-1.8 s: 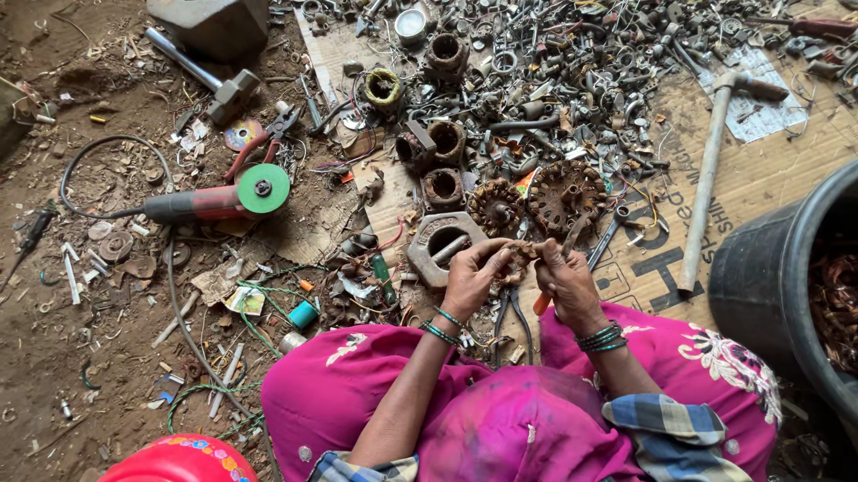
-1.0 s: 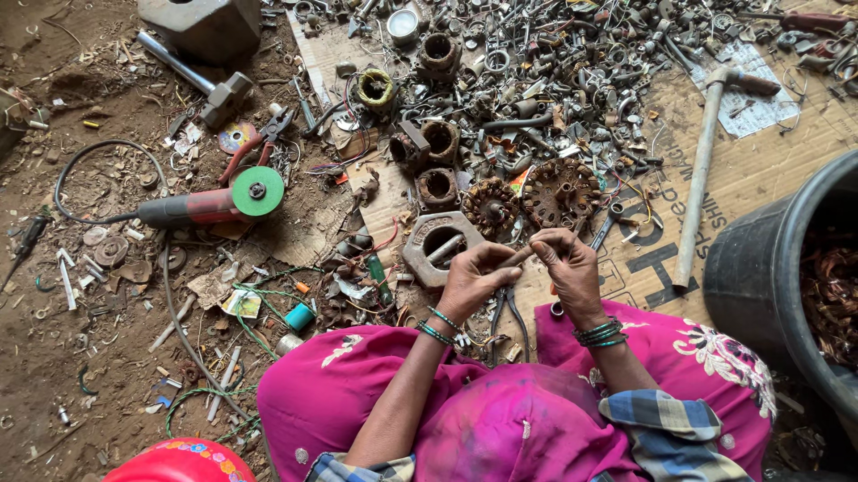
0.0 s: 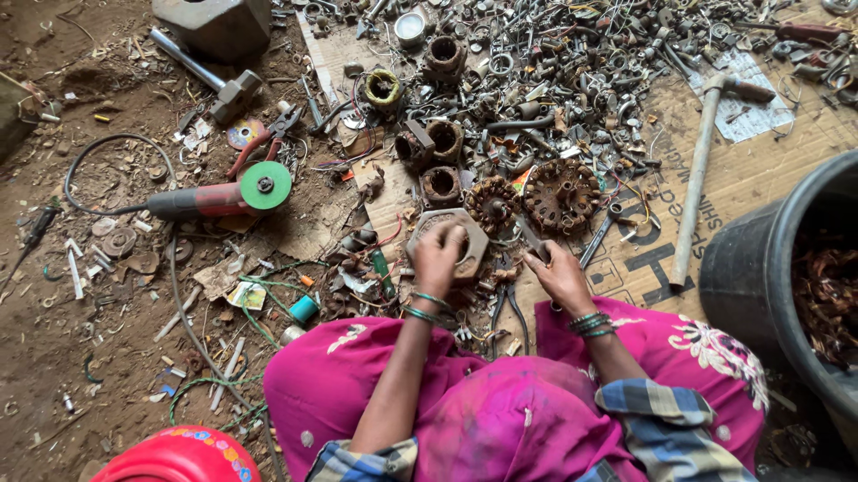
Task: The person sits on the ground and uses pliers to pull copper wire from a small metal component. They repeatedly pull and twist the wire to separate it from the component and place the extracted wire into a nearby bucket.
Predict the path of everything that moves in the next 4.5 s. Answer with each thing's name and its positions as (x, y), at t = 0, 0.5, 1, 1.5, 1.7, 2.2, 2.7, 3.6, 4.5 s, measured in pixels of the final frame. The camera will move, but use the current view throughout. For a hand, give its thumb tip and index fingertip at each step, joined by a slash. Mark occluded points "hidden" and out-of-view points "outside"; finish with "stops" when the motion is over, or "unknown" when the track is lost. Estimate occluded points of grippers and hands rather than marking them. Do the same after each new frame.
small copper wire coil: (444, 238) (420, 237) (407, 245) (428, 257) (427, 246) (464, 254) (511, 260) (516, 293) (491, 261)
knife with orange handle: (539, 248) (553, 261) (540, 269) (555, 251) (569, 245) (559, 252) (558, 249) stops
left hand: (461, 229)/(459, 221) (432, 238)/(418, 225) (417, 246)/(409, 231) (437, 260)/(428, 249) (436, 253)/(425, 244) (459, 248)/(470, 252) (497, 262)/(501, 256) (516, 283)/(515, 271) (496, 259)/(488, 242)
right hand: (526, 255)/(535, 256) (550, 262)/(557, 254) (554, 267)/(561, 261) (551, 266)/(563, 257) (561, 266)/(578, 254) (561, 261)/(574, 247) (539, 246)/(521, 246) (515, 268)/(507, 265) (507, 268)/(499, 253)

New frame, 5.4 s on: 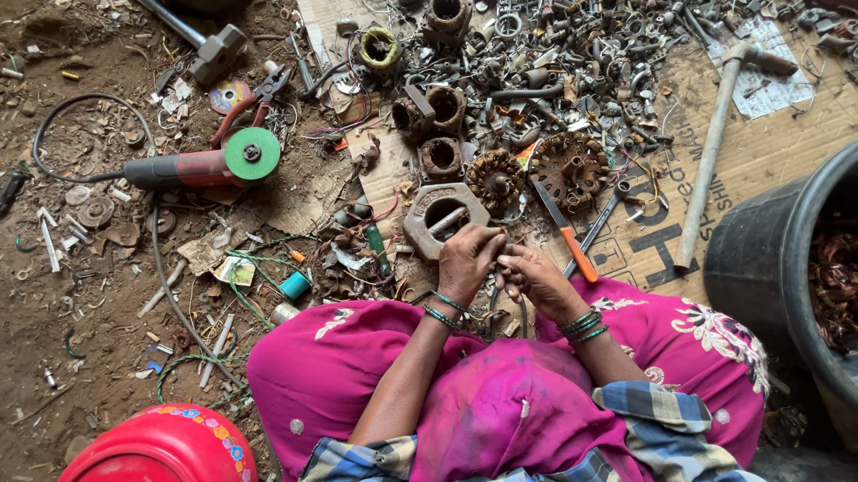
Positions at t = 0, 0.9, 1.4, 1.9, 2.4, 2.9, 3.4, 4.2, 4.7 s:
small copper wire coil: (500, 260) (502, 252) (504, 252) (504, 239) (513, 233) (515, 235) (515, 236) (502, 245) (505, 241)
left hand: (501, 237)/(499, 231) (502, 236)/(494, 240) (499, 241)/(501, 252) (501, 240)/(505, 249) (495, 228)/(494, 221) (506, 233)/(507, 227) (445, 213)/(425, 191) (495, 231)/(495, 229) (482, 238)/(481, 229)
right hand: (505, 258)/(494, 257) (519, 250)/(506, 250) (518, 249)/(499, 240) (513, 249)/(505, 238) (526, 241)/(529, 226) (513, 249)/(518, 231) (520, 244)/(522, 229) (504, 257)/(504, 241) (536, 237)/(521, 229)

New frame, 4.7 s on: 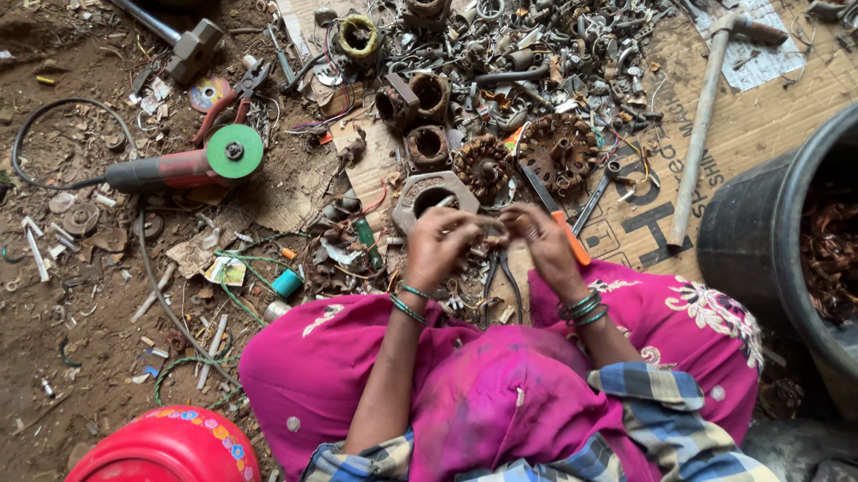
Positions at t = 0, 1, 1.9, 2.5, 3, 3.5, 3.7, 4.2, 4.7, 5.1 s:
small copper wire coil: (491, 228) (407, 230) (409, 238) (409, 235) (411, 227) stops
dark metal pliers: (500, 276) (500, 276) (488, 257) (488, 261) (477, 238) (453, 223) (601, 187) (542, 165) (451, 246) (468, 250)
left hand: (468, 226)/(467, 217) (408, 239)/(395, 230) (470, 240)/(492, 238) (442, 229)/(436, 223) (412, 233)/(406, 231) (413, 232)/(407, 229) (414, 231)/(408, 228) (414, 234)/(408, 231) stops
right hand: (521, 221)/(507, 215) (510, 270)/(521, 261) (500, 272)/(496, 264) (506, 273)/(480, 286) (487, 285)/(465, 267) (468, 244)/(463, 254) (536, 252)/(494, 242) (508, 243)/(494, 238) (462, 271)/(459, 279) (476, 264)/(466, 280)

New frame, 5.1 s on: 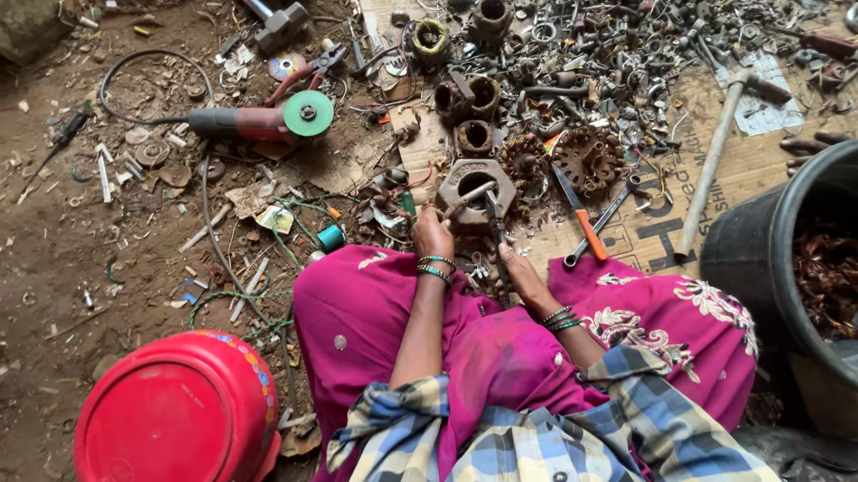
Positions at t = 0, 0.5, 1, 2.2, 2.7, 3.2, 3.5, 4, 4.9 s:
dark metal pliers: (499, 234) (578, 245) (634, 229) (500, 201) (476, 216) (528, 199) (479, 218) (476, 221) (480, 184)
right hand: (505, 247)/(492, 264) (527, 254)/(514, 232) (545, 245)/(527, 224) (512, 238)/(489, 238) (492, 236)/(492, 253) (526, 240)/(501, 238) (493, 232)/(492, 259) (492, 241)/(497, 247) (505, 240)/(493, 230)

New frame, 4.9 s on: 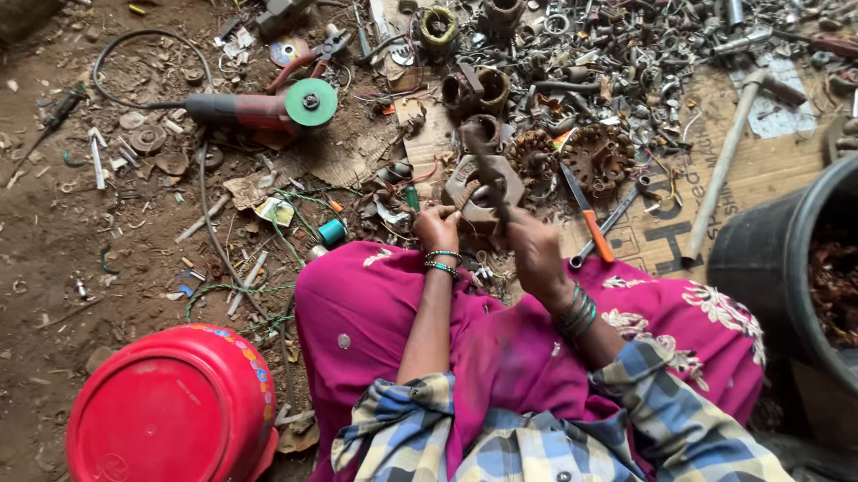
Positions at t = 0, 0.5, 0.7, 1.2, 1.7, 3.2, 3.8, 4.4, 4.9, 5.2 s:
small copper wire coil: (464, 198) (464, 196) (460, 185) (435, 194) (458, 198) (447, 207) (457, 211) (454, 212) (447, 199) (442, 193)
dark metal pliers: (491, 182) (511, 220) (527, 233) (531, 233) (530, 231) (488, 210) (492, 215) (492, 222) (488, 217) (517, 246)
left hand: (460, 217)/(452, 210) (458, 208)/(451, 202) (473, 200)/(466, 191) (449, 192)/(438, 181) (460, 196)/(450, 188) (450, 210)/(445, 205) (456, 215)/(451, 207) (451, 215)/(451, 205) (448, 208)/(449, 199) (440, 199)/(435, 194)
right hand: (515, 240)/(503, 229) (524, 254)/(518, 255) (535, 243)/(523, 269) (539, 240)/(524, 263) (538, 240)/(522, 263) (506, 242)/(495, 246) (513, 245)/(504, 238) (507, 236)/(500, 258) (504, 245)/(497, 242) (538, 250)/(543, 273)

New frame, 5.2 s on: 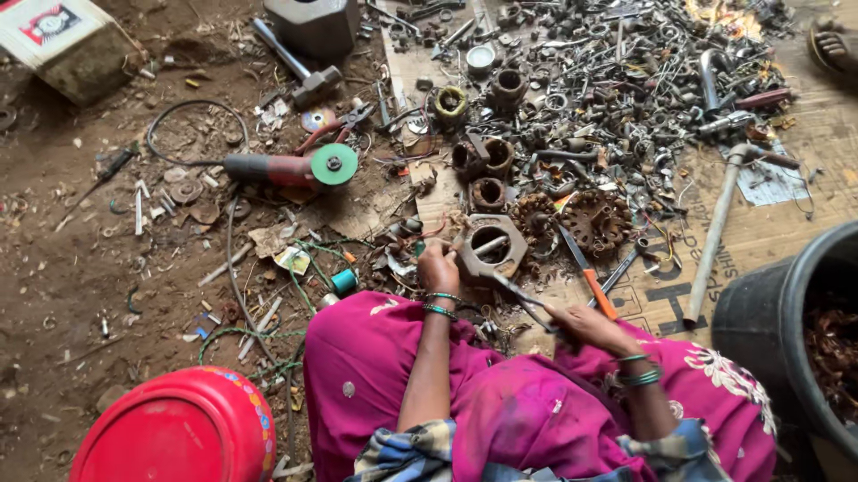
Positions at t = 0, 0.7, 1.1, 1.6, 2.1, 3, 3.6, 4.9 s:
small copper wire coil: (454, 246) (501, 257) (546, 270) (529, 277) (545, 271) (525, 273) (531, 280) (537, 263)
left hand: (453, 252)/(448, 247) (499, 262)/(495, 254) (542, 287)/(538, 275) (531, 272)/(529, 261) (535, 276)/(531, 276) (525, 262)/(523, 251) (529, 268)/(529, 260) (533, 262)/(533, 241)
right hand: (546, 304)/(551, 327) (543, 290)/(540, 282) (553, 269)/(544, 266) (531, 284)/(526, 275) (555, 267)/(547, 265) (535, 279)/(529, 267) (538, 288)/(526, 284) (548, 278)/(547, 264)

